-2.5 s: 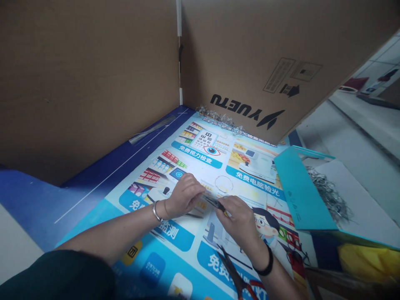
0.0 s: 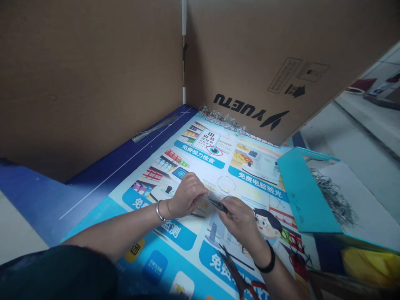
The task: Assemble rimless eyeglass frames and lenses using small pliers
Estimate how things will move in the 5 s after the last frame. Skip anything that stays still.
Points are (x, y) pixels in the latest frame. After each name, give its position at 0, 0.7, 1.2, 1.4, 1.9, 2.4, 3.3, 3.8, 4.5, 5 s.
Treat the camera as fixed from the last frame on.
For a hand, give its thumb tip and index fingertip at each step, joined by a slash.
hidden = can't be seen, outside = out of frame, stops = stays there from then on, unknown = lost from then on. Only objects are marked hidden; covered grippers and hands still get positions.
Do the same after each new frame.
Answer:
thin wire eyeglass frame piece: (206, 196) (207, 196) (207, 197) (207, 196) (207, 196) (207, 197) (210, 201) stops
left hand: (204, 194)/(209, 195) (204, 194)/(209, 195) (204, 194)/(208, 196) (204, 195)/(209, 196) (204, 193)/(208, 196) (204, 194)/(209, 196) (207, 202)/(212, 203) (207, 202)/(212, 203) (205, 198)/(210, 199) (205, 198)/(210, 198)

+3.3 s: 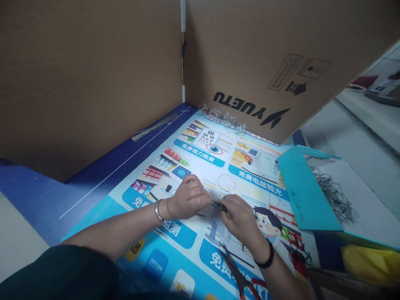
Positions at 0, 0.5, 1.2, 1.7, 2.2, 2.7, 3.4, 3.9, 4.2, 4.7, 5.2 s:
small dark pliers: (223, 208) (224, 208) (224, 208) (224, 208) (223, 208) (223, 208) (237, 201) (232, 201) (234, 202) (229, 203) (230, 207)
thin wire eyeglass frame piece: (211, 200) (212, 201) (209, 199) (210, 200) (210, 199) (209, 198) (209, 189) (216, 194) stops
left hand: (207, 201)/(213, 202) (207, 201)/(213, 202) (205, 197)/(211, 198) (205, 197)/(211, 197) (205, 198)/(210, 199) (205, 197)/(211, 197) (205, 180)/(205, 182) (214, 189)/(211, 194) (214, 189)/(215, 187) (215, 189)/(214, 195) (213, 185)/(214, 192)
right hand: (224, 209)/(218, 205) (224, 209)/(218, 204) (224, 209)/(219, 204) (223, 209)/(219, 206) (223, 209)/(218, 206) (223, 209)/(218, 205) (230, 199)/(227, 202) (225, 201)/(223, 202) (226, 201)/(224, 202) (223, 203)/(221, 206) (222, 205)/(221, 205)

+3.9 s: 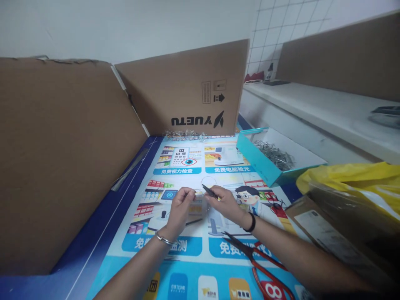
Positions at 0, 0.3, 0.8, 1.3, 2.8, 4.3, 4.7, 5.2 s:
small dark pliers: (212, 193) (214, 193) (211, 196) (213, 199) (208, 202) stops
thin wire eyeglass frame piece: (198, 195) (200, 194) (199, 197) (200, 195) (192, 199) stops
left hand: (193, 192)/(194, 197) (195, 192)/(196, 190) (195, 191)/(198, 197) (193, 189)/(196, 194) (190, 196)/(192, 198) (193, 200)/(194, 201) stops
right hand: (207, 197)/(207, 199) (208, 196)/(208, 198) (207, 199)/(208, 202) (207, 200)/(207, 201) (208, 205)/(209, 210) (208, 207)/(206, 211) (211, 206)/(209, 210) (211, 207)/(209, 210)

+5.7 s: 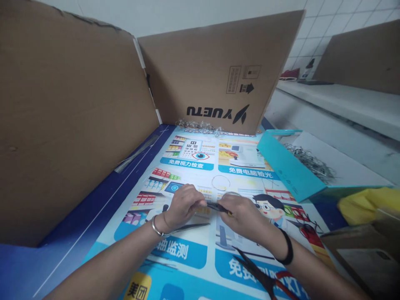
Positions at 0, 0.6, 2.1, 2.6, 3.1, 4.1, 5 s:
small dark pliers: (221, 208) (222, 208) (225, 201) (225, 201) (225, 198) (227, 197) (232, 192)
thin wire eyeglass frame piece: (205, 202) (205, 201) (203, 192) (203, 191) (200, 186) stops
left hand: (206, 204)/(205, 204) (205, 203)/(204, 202) (199, 186)/(199, 194) (199, 185)/(198, 194) (194, 179)/(195, 187) stops
right hand: (225, 211)/(221, 214) (224, 211)/(221, 214) (221, 202)/(228, 212) (220, 202)/(227, 211) (220, 202)/(219, 204) (218, 204)/(218, 208) (222, 197)/(225, 200)

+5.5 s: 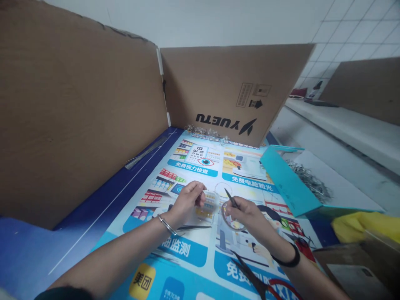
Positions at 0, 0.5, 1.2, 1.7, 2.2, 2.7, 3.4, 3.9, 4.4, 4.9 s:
small dark pliers: (234, 203) (238, 205) (229, 208) (227, 209) stops
thin wire eyeglass frame piece: (209, 194) (213, 199) (213, 202) stops
left hand: (204, 184)/(205, 191) (207, 191)/(208, 199) (209, 198)/(212, 201) (207, 202)/(211, 204) stops
right hand: (226, 207)/(228, 213) (233, 209)/(229, 201) (229, 212)/(228, 205) (229, 214)/(229, 208) stops

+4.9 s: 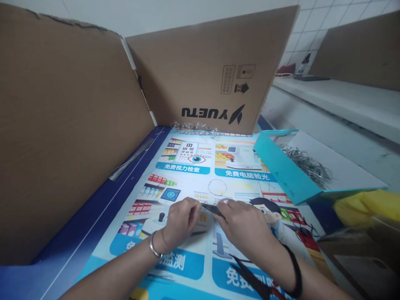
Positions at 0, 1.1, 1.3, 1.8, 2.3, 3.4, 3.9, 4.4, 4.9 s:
left hand: (198, 206)/(199, 208) (195, 198)/(195, 206) (196, 199)/(196, 206) (194, 196)/(195, 205) (196, 199)/(196, 207) (197, 198)/(196, 207) (194, 195)/(194, 204) (196, 197)/(196, 206) (196, 199)/(197, 207)
right hand: (219, 214)/(222, 212) (220, 211)/(217, 201) (220, 212)/(218, 204) (220, 212)/(221, 208) (219, 212)/(219, 207) (220, 210)/(219, 208) (222, 208)/(221, 206) (220, 210)/(220, 207) (220, 210)/(220, 209)

